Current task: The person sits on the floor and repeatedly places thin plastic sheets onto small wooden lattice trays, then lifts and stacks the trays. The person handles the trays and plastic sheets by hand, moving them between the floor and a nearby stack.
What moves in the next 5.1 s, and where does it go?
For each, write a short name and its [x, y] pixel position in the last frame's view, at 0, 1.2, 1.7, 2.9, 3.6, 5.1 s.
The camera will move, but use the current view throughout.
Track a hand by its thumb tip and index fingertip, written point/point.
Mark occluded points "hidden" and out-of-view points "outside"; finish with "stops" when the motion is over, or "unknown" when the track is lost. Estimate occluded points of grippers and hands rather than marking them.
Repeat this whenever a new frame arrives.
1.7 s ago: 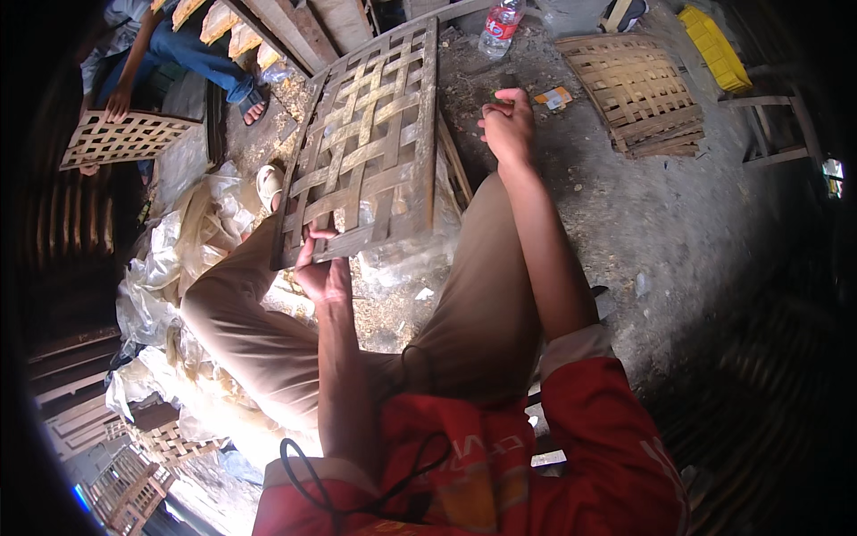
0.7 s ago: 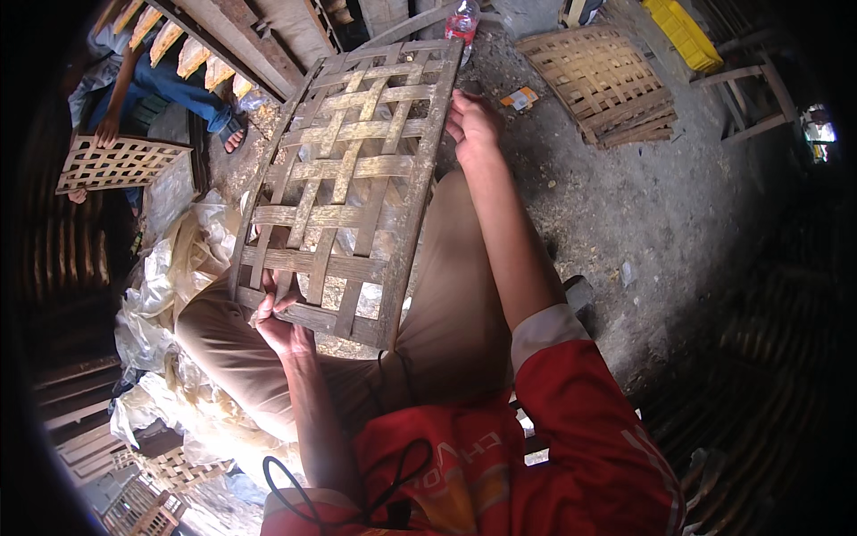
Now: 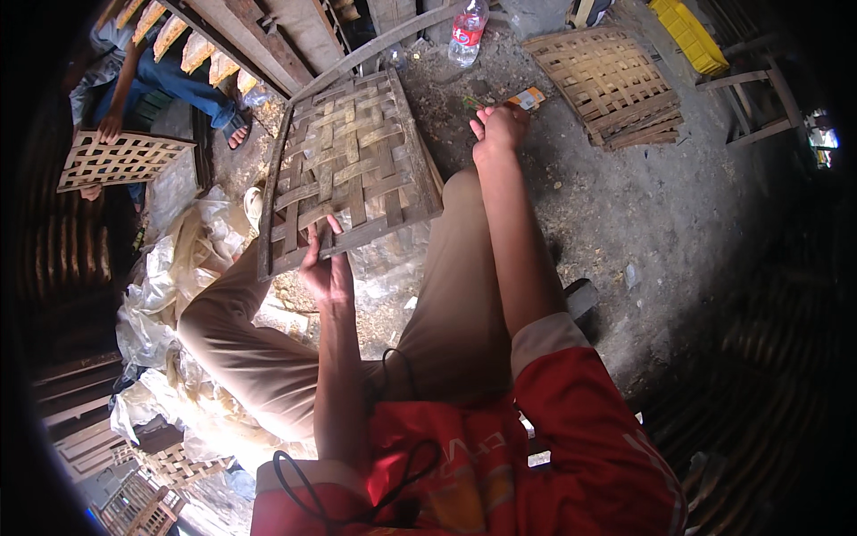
translucent plastic sheet: hidden hidden [237, 376] [248, 408] [223, 412] [236, 443]
left hand: [316, 241]/[308, 215] [295, 233]/[306, 219] [238, 373]/[228, 382] [240, 432]/[239, 427] [189, 434]/[191, 433] [192, 475]/[175, 460]
right hand: [497, 106]/[501, 101] [482, 100]/[480, 103] [497, 92]/[496, 95] [481, 86]/[484, 87] [463, 91]/[477, 85] [254, 380]/[245, 375]

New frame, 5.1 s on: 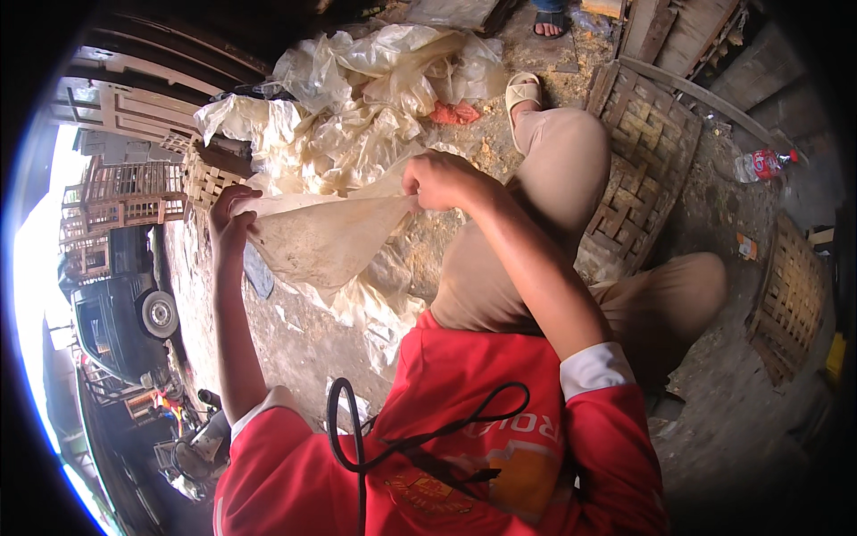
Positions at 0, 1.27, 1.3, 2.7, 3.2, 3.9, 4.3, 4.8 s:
translucent plastic sheet: [328, 230] [630, 198] [623, 196] [627, 169] stops
light woven lattice tray: [793, 295] [793, 295] [793, 295] [793, 295] [793, 295] [793, 295] [772, 278] [788, 342]
left hand: [249, 215]/[248, 188] [614, 141]/[597, 149] [607, 157]/[592, 167] [575, 170]/[578, 155] [575, 152]/[578, 122] [564, 165]/[570, 141] [580, 188]/[592, 165] [606, 164]/[617, 146]
right hand: [418, 204]/[413, 192] [678, 171]/[671, 177] [673, 177]/[664, 183] [654, 177]/[653, 179] [721, 162]/[720, 173] [741, 313]/[753, 309] [794, 333]/[792, 318] [760, 439]/[760, 443]

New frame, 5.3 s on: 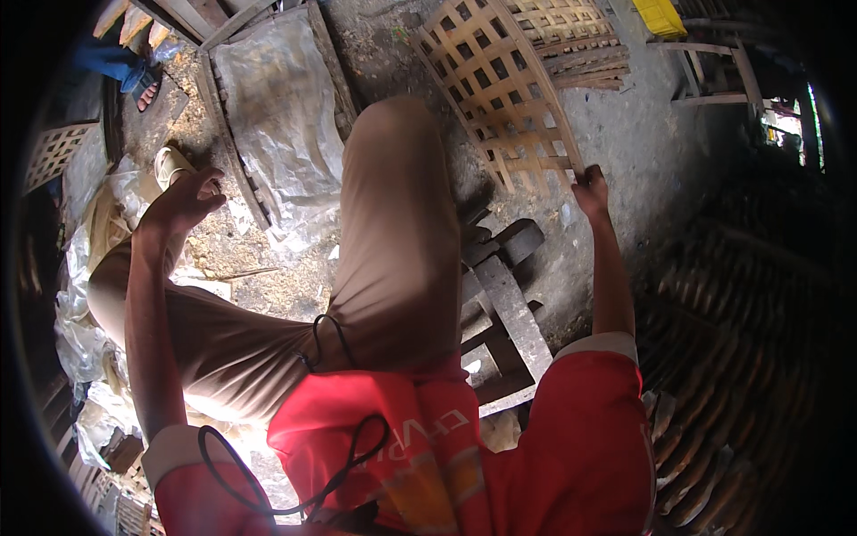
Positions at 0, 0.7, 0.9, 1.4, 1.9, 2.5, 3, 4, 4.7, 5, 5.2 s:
light woven lattice tray: [498, 91] [534, 94] [559, 122] [558, 148] [544, 155] [550, 170] [552, 163] [567, 185] [578, 158] [570, 185] [564, 186]
left hand: [223, 198]/[221, 173] [236, 185]/[236, 160] [239, 187]/[239, 160] [233, 191]/[234, 166] [233, 194]/[234, 169] [230, 195]/[233, 170] [233, 194]/[236, 169] [222, 195]/[229, 173] [227, 199]/[229, 174] [220, 194]/[228, 168] [218, 194]/[225, 169]
right hand: [572, 179]/[583, 173] [586, 118]/[598, 124] [607, 144]/[617, 146] [590, 160]/[602, 161] [580, 165]/[586, 166] [572, 182]/[581, 177] [581, 174]/[588, 166] [592, 176]/[599, 163] [579, 175]/[584, 172] [556, 178]/[556, 171] [548, 170]/[551, 161]

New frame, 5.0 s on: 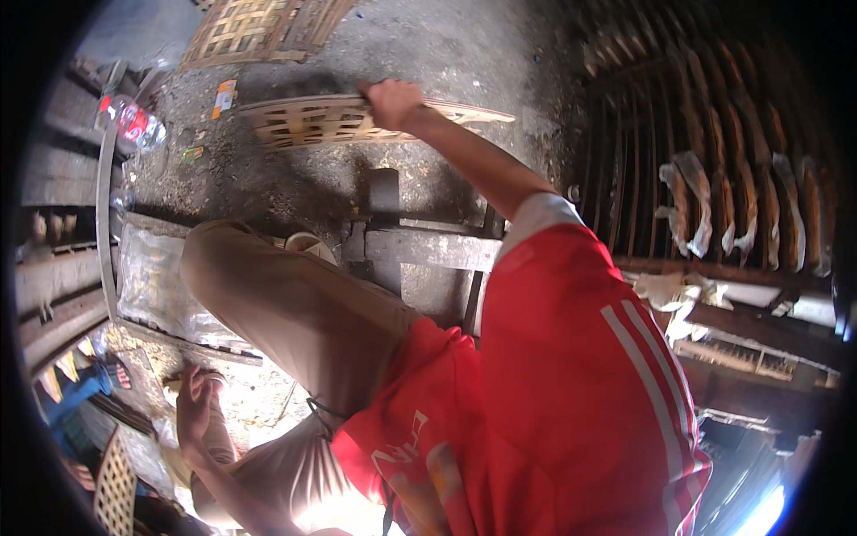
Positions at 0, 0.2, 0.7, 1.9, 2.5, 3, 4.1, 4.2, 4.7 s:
light woven lattice tray: [355, 119] [354, 120] [359, 123] [352, 98] [385, 92] [426, 80] [373, 122] [374, 124] [331, 92]
right hand: [377, 109]/[373, 102] [368, 110]/[365, 100] [375, 115]/[374, 106] [379, 84]/[370, 76] [418, 69]/[406, 54] [441, 81]/[426, 65] [394, 120]/[389, 101] [395, 122]/[392, 105] [360, 55]/[371, 44]

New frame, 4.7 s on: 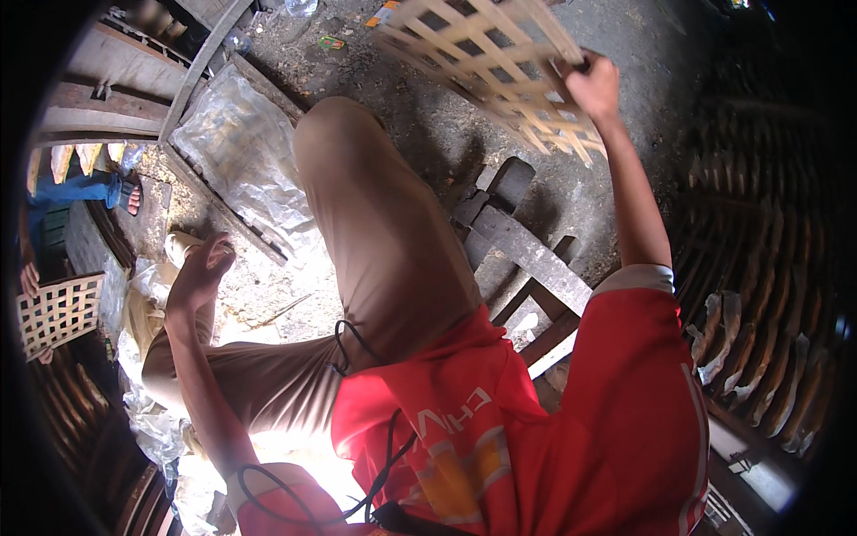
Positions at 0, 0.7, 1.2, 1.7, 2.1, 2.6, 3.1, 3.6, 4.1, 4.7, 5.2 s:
light woven lattice tray: [498, 70] [176, 123] [195, 181] [245, 170] [250, 168] [257, 154] stops
yellowish plastic sheet: hidden hidden hidden hidden hidden hidden [143, 338] [143, 338] [136, 328] [134, 322] [97, 348]
clear plastic sheet: hidden hidden hidden hidden hidden hidden hidden hidden hidden [149, 312] [111, 350]
left hand: [231, 257]/[225, 233] [110, 240]/[150, 207] [131, 306]/[140, 279] [180, 288]/[178, 250] [202, 272]/[198, 243] [217, 247]/[194, 237] [187, 255]/[164, 241] [158, 360]/[132, 368] [143, 354]/[138, 349] [144, 346]/[139, 343] [75, 373]/[75, 374]
right hand: [557, 60]/[565, 56] outside [258, 38]/[251, 66] [274, 97]/[283, 94] [284, 103]/[289, 95] [288, 89]/[290, 57] [250, 110]/[243, 94] [246, 131]/[236, 123] [247, 145]/[238, 131] [249, 155]/[235, 140] [246, 152]/[241, 134]

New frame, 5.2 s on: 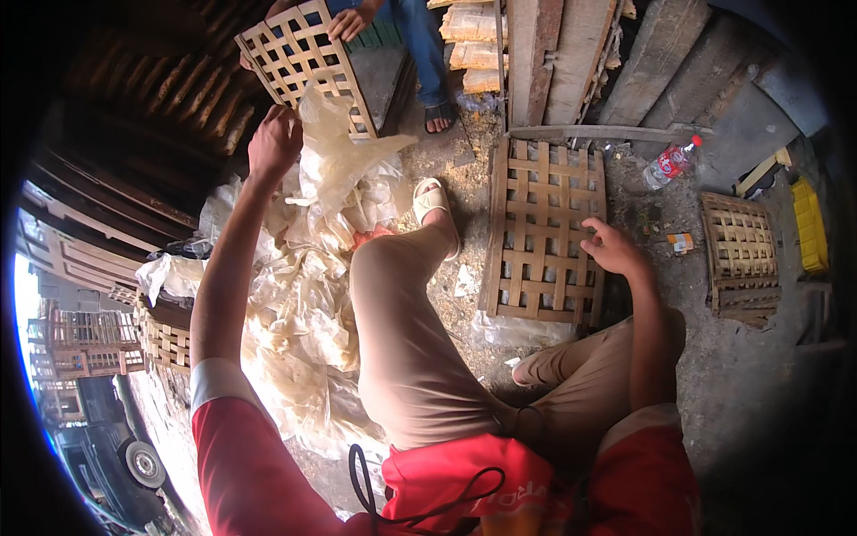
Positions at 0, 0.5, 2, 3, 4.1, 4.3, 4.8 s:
yellowish plastic sheet: [335, 147] [389, 163] [338, 158] hidden hidden hidden hidden
clear plastic sheet: [341, 167] [423, 155] [600, 189] [574, 219] [570, 188] [663, 234] [650, 469]
left hand: [297, 119]/[293, 118] [382, 97]/[382, 97] [231, 196]/[226, 201] [537, 205]/[528, 180] [512, 155]/[504, 148] [530, 160]/[519, 141] [508, 166]/[510, 146]
right hand: [584, 246]/[587, 228] [570, 238]/[576, 221] [661, 178]/[660, 178] [632, 163]/[626, 160] [653, 204]/[651, 199] [778, 262]/[771, 252] [696, 479]/[700, 479]

